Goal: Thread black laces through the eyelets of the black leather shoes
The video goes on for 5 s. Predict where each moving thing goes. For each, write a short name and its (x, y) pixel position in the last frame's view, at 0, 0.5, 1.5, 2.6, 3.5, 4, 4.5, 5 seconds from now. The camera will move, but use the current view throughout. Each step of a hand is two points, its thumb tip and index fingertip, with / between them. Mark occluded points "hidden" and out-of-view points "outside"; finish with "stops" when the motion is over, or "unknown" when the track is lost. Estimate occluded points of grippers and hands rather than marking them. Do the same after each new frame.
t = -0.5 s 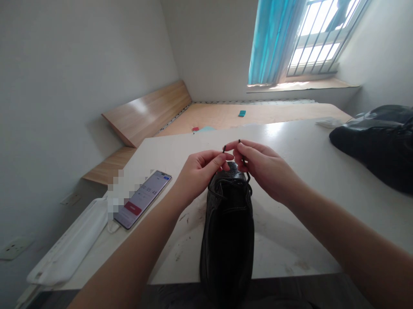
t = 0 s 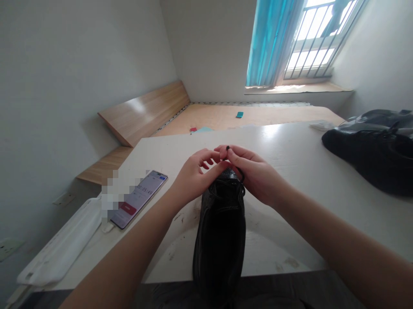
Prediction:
black leather shoe: (220, 230) (220, 231) (234, 241) (248, 200) (233, 201) stops
black shoelace: (231, 174) (250, 178) (236, 209) (244, 151) (261, 144) (244, 146) (242, 144) (231, 139)
left hand: (227, 162)/(228, 161) (245, 206)/(252, 202) (248, 224)/(236, 210) (238, 172)/(235, 168) (250, 166)/(251, 165) (229, 138)/(238, 148) (254, 156)/(254, 169) (229, 127)/(239, 134)
right hand: (225, 148)/(219, 155) (252, 139)/(249, 156) (215, 184)/(223, 207) (245, 127)/(249, 133) (274, 104)/(264, 111) (269, 113)/(268, 113) (250, 126)/(237, 123) (245, 121)/(249, 146)

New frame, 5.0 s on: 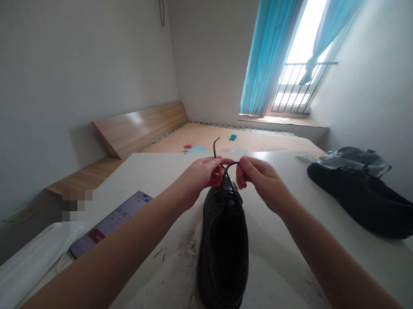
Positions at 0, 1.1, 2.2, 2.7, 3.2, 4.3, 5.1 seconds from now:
black shoelace: (226, 170) (232, 181) (231, 181) (228, 185) (232, 176) (231, 180) (235, 199)
left hand: (224, 157)/(234, 164) (241, 176)/(236, 184) (232, 165)/(224, 181) (230, 170)/(222, 180) (232, 169)/(224, 184) (228, 176)/(227, 182) (222, 206)/(217, 206)
right hand: (240, 156)/(243, 179) (239, 159)/(242, 162) (232, 170)/(238, 180) (232, 174)/(232, 175) (237, 163)/(235, 172) (235, 167)/(227, 172) (233, 196)/(240, 195)

